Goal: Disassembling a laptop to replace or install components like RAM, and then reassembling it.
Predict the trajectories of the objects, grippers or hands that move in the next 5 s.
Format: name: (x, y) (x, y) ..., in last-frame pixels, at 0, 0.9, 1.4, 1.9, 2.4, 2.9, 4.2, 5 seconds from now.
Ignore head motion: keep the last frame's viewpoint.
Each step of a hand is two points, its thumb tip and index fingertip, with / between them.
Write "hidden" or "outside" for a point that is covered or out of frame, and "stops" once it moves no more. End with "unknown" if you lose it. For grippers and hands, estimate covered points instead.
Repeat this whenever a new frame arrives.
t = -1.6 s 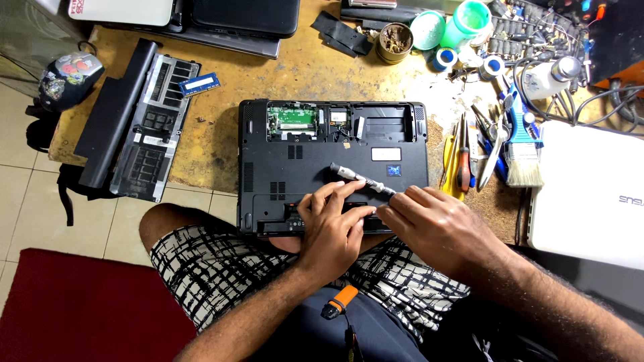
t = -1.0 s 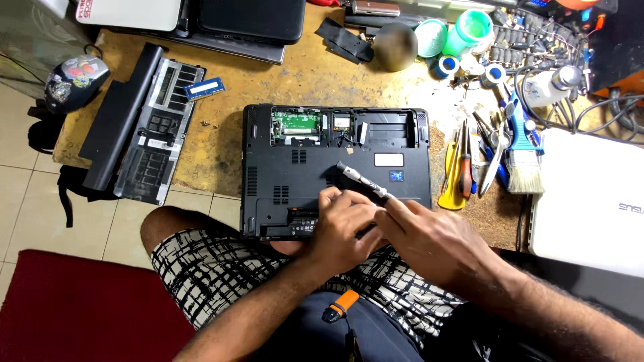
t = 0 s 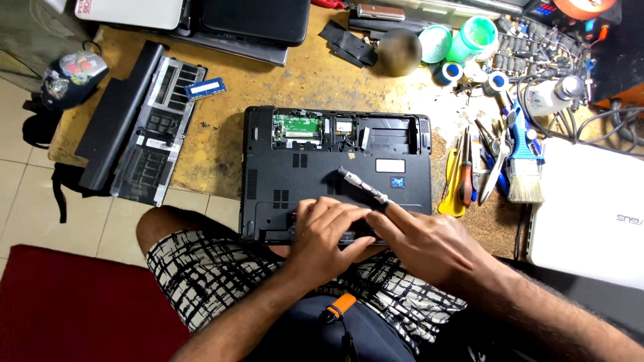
silver and black precision screwdriver: (369, 188) (367, 189) (368, 188) (368, 189) (367, 187) (369, 190) (369, 189) (392, 159)
blue RAM module: (204, 88) (204, 88) (204, 88) (204, 88) (204, 88) (204, 88) (204, 88) (270, 102)
left hand: (373, 239)/(367, 211) (358, 249)/(351, 244) (360, 250)/(352, 245) (360, 249)/(355, 245) (360, 251)/(355, 245) (361, 251)/(356, 247) (208, 119)/(203, 112) (259, 99)/(265, 97)
right hand: (377, 232)/(386, 228) (378, 237)/(395, 235) (387, 238)/(375, 220) (392, 241)/(364, 220) (392, 237)/(362, 219) (375, 229)/(394, 228) (388, 211)/(386, 195) (368, 150)/(383, 173)

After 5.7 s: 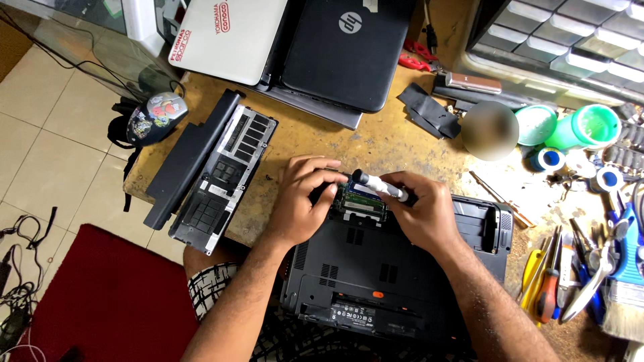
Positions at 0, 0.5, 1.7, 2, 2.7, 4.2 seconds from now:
silver and black precision screwdriver: (380, 186) (370, 192) (364, 216) (368, 208) (342, 191) (330, 201)
left hand: (335, 182)/(345, 179) (341, 183)/(346, 181) (336, 192)/(348, 187) (317, 177)/(336, 171) (310, 170)/(327, 169) (344, 191)/(340, 190)
right hand: (382, 188)/(381, 176) (377, 194)/(376, 181) (394, 214)/(372, 199) (395, 207)/(372, 189) (350, 196)/(349, 184) (350, 208)/(348, 192)

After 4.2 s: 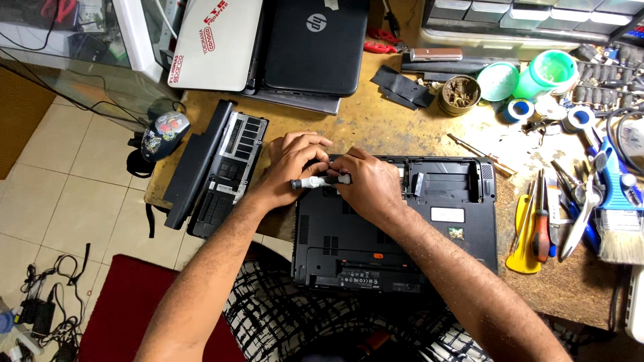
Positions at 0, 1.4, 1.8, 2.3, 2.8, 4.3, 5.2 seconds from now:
silver and black precision screwdriver: (322, 181) (368, 150) (368, 150) (367, 152) (367, 153) (413, 155) (427, 194)
left hand: (331, 167)/(328, 168) (334, 178)/(323, 172) (333, 175)/(322, 174) (328, 177)/(325, 177) (322, 175)/(320, 173) (230, 201)/(230, 196) (211, 232)/(206, 217)
right hand: (340, 184)/(337, 170) (369, 148)/(369, 138) (369, 150)/(368, 140) (370, 152)/(367, 142) (370, 153)/(368, 141) (407, 168)/(406, 153) (419, 207)/(419, 193)

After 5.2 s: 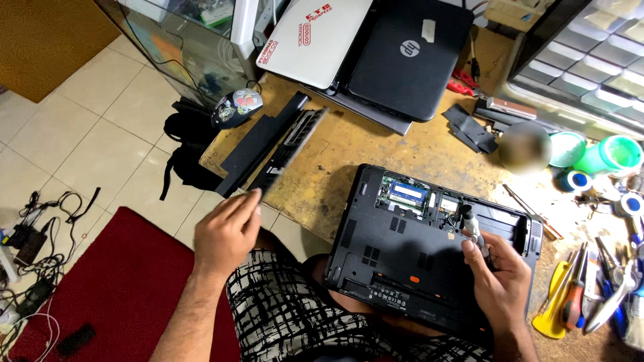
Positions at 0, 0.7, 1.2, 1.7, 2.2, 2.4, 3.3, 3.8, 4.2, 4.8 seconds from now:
silver and black precision screwdriver: (476, 233) (474, 229) (488, 210) (467, 210) (461, 216) (460, 225) (515, 243) (505, 232) (484, 245) (522, 250)
black laptop access cover panel: (288, 154) (479, 198) (452, 199) (446, 207) (444, 204) (443, 203) (453, 209) (454, 210) (442, 205) (442, 205)
left hand: (258, 210)/(258, 194) (417, 265)/(405, 270) (357, 216)/(358, 203) (367, 205)/(367, 198) (412, 217)/(415, 180) (417, 218)/(418, 178) (420, 213)/(421, 179) (418, 208)/(422, 179) (409, 263)/(416, 216) (312, 167)/(315, 155)
right hand: (465, 243)/(467, 230) (424, 240)/(463, 192) (462, 244)/(474, 187) (461, 239)/(457, 193) (456, 241)/(455, 197) (454, 237)/(454, 193) (527, 253)/(507, 220) (514, 243)/(510, 219) (478, 257)/(483, 243) (519, 248)/(512, 236)

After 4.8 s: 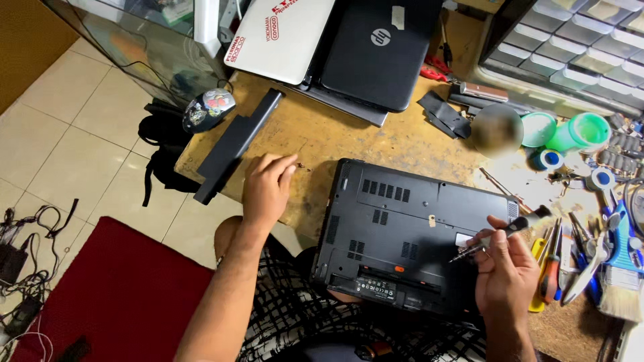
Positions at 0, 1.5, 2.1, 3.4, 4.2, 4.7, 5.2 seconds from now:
silver and black precision screwdriver: (500, 233) (447, 206) (419, 194) (404, 192) hidden hidden hidden
left hand: (293, 168)/(294, 155) (383, 205)/(386, 203) (372, 209)/(385, 206) (400, 214)/(395, 196) (399, 206)/(386, 202) (403, 207)/(387, 197) (401, 208)/(388, 197)
right hand: (497, 232)/(490, 221) (425, 209)/(482, 190) (397, 200)/(414, 178) (391, 203)/(391, 180) (389, 213)/(384, 195) stops

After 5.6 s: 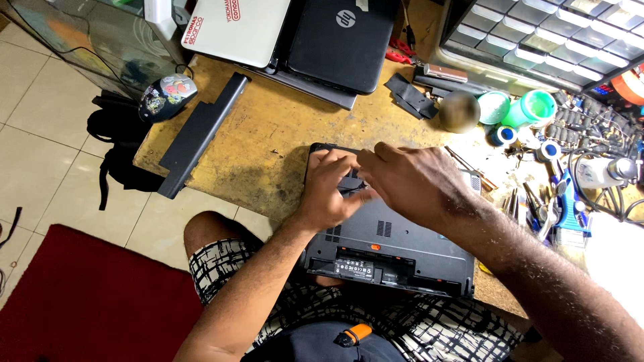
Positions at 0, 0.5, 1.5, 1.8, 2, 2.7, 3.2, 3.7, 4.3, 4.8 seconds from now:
silver and black precision screwdriver: hidden hidden hidden (373, 177) (404, 169) (469, 172) (459, 154) (439, 147) hidden hidden
left hand: (381, 194)/(362, 174) (358, 166)/(362, 160) (273, 140)/(270, 144) (292, 154)/(291, 160) (350, 183)/(343, 179) (402, 170)/(403, 171) (415, 166)/(417, 167) (402, 167)/(409, 163) (425, 161)/(424, 148) (420, 176)/(418, 145)
right hand: (369, 176)/(370, 166) (367, 182)/(366, 166) (359, 186)/(346, 166) (373, 186)/(366, 160) (394, 177)/(399, 155) (459, 171)/(483, 162) (449, 156)/(454, 144) (424, 158)/(433, 143) (427, 153)/(425, 128) (425, 155)/(417, 136)

